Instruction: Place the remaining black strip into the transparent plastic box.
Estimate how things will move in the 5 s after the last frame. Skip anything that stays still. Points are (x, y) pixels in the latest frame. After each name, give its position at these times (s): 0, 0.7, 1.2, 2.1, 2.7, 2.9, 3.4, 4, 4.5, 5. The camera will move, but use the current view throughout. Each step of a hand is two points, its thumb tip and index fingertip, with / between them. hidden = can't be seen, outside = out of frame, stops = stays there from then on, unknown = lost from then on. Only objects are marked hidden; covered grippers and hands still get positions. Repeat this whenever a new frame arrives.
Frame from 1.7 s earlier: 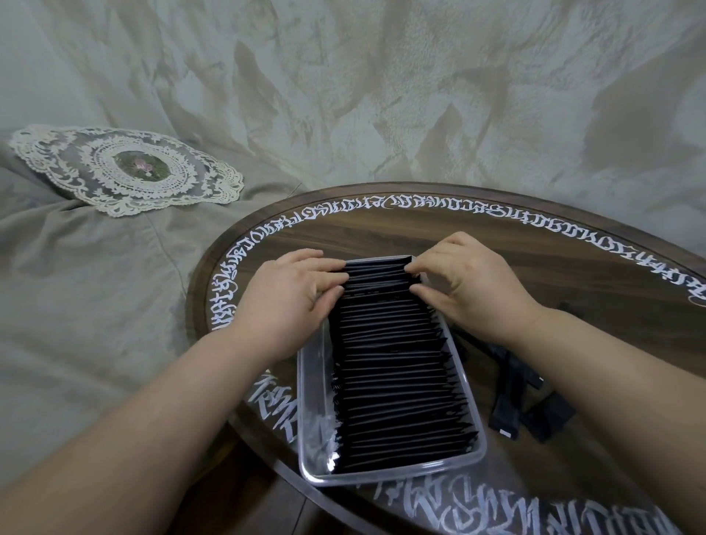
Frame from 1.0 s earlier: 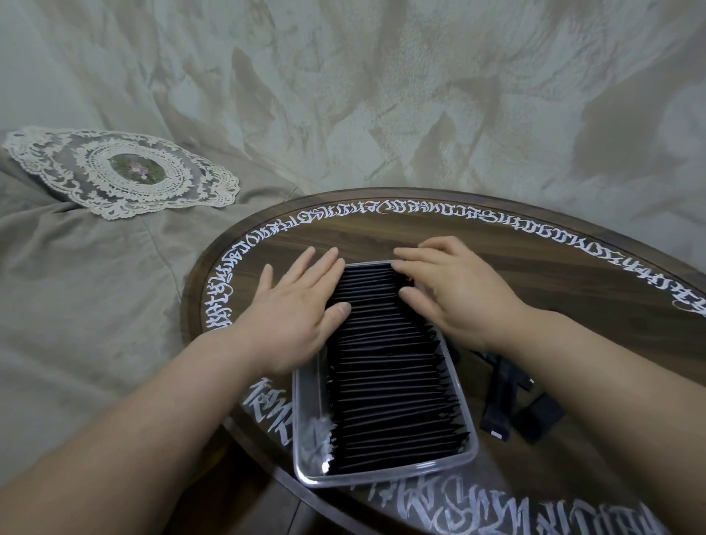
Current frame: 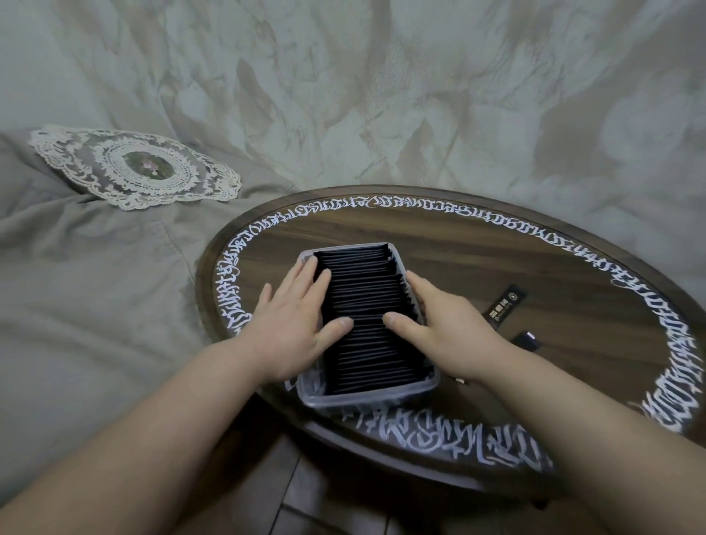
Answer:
bunch of black strip packets: (507, 325) (480, 343) (491, 332) (520, 380) (546, 397) (551, 398) (547, 392) (534, 391) (552, 406) (565, 427)
left hand: (351, 316)/(327, 261) (439, 361)/(449, 315) (490, 328)/(463, 295) (507, 387)/(479, 330) (520, 403)/(509, 346) (532, 398)/(516, 350) (522, 402)/(499, 377) (479, 356)/(473, 343) (524, 370)/(533, 361) (529, 390)/(523, 380)
right hand: (383, 311)/(390, 265) (498, 338)/(488, 309) (521, 347)/(514, 303) (530, 425)/(530, 344) (565, 397)/(551, 372) (561, 397)/(544, 377) (550, 400)/(541, 368) (563, 391)/(551, 374) (552, 414)/(558, 375) (564, 415)/(569, 344)

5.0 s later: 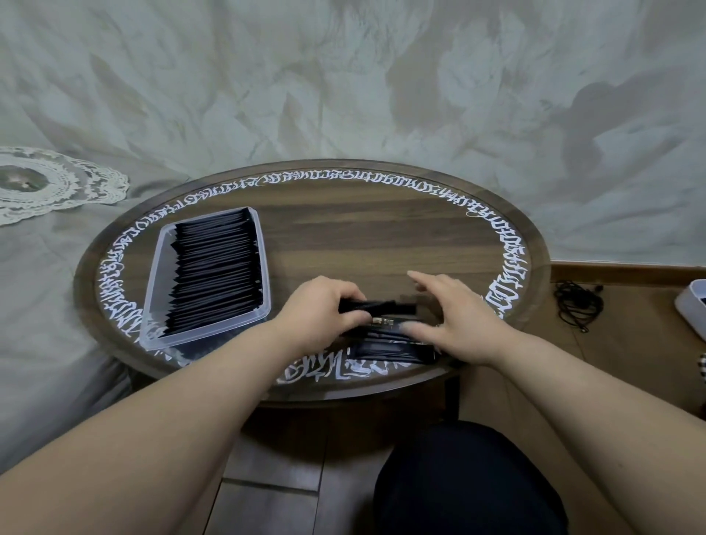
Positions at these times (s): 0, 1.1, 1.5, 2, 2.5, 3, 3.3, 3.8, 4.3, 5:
bunch of black strip packets: (386, 330) (384, 326) (379, 319) (382, 303) (380, 297) (377, 302) (359, 272) (295, 247) (280, 246) (229, 270)
left hand: (370, 310)/(368, 304) (374, 321)/(374, 293) (372, 327)/(372, 281) (363, 306)/(365, 280) (359, 303)/(365, 275) (363, 303)/(371, 284) (338, 277)/(345, 254) (159, 292)/(189, 288) (168, 295)/(194, 282) (173, 306)/(197, 281)
right hand: (399, 325)/(405, 267) (391, 330)/(382, 293) (388, 314)/(383, 295) (391, 311)/(391, 272) (400, 299)/(389, 268) (385, 306)/(382, 287) (363, 284)/(352, 260) (303, 257)/(301, 244) (287, 259)/(286, 246) (237, 272)/(232, 266)

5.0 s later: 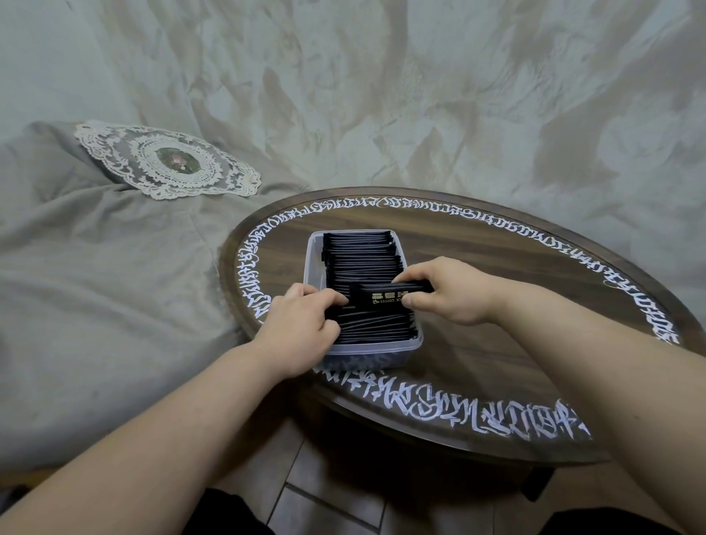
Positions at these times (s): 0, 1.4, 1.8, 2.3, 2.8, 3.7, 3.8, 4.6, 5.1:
bunch of black strip packets: (388, 293) (363, 301) (360, 302) (363, 302) (365, 292) hidden hidden hidden hidden
left hand: (329, 315)/(348, 294) (338, 309)/(337, 313) (337, 310)/(328, 307) (336, 306)/(330, 299) (332, 290)/(326, 271) (358, 316)/(336, 273) (353, 308)/(334, 265) (348, 282)/(330, 248) (352, 273)/(339, 247)
right hand: (400, 298)/(389, 290) (386, 302)/(368, 285) (388, 300)/(363, 283) (414, 310)/(390, 297) (426, 324)/(392, 302) (397, 319)/(393, 276) (398, 315)/(395, 271) (382, 303)/(391, 261) (374, 281)/(383, 249)

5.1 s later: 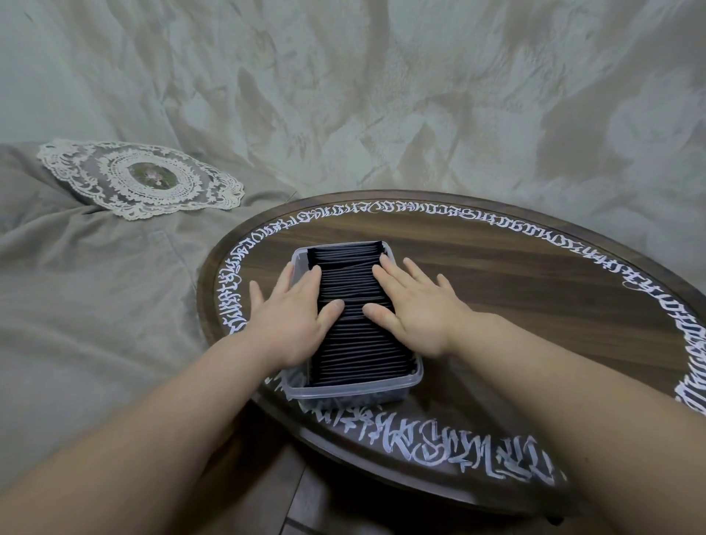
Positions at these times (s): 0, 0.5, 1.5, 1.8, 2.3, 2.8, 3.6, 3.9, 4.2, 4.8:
left hand: (339, 295)/(325, 264) (340, 287)/(320, 252) (336, 273)/(320, 243) (312, 267)/(305, 237) (308, 326)/(302, 299) (325, 338)/(292, 294) (344, 352)/(327, 299) (335, 381)/(303, 322) (337, 378)/(299, 329) (366, 407)/(344, 324)
right hand: (364, 304)/(373, 264) (368, 293)/(378, 255) (353, 279)/(365, 246) (365, 275)/(373, 239) (380, 339)/(389, 288) (377, 352)/(386, 289) (378, 355)/(388, 299) (382, 372)/(391, 305) (390, 377)/(403, 309) (382, 395)/(386, 322)

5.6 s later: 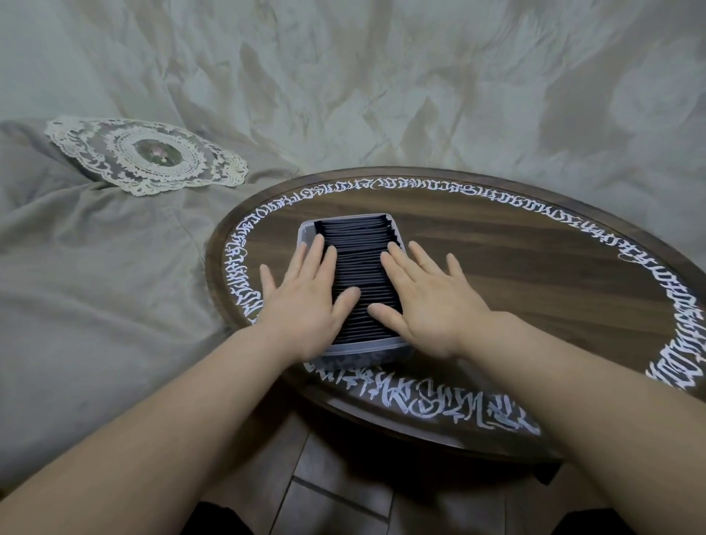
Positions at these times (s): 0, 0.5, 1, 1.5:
transparent plastic box of black packets: (354, 287) (354, 287) (354, 287) (366, 266)
left hand: (352, 282)/(331, 241) (350, 254)/(331, 220) (304, 257)/(299, 249) (318, 282)/(289, 241)
right hand: (370, 302)/(382, 251) (366, 267)/(382, 226) (430, 277)/(403, 238) (363, 303)/(383, 283)

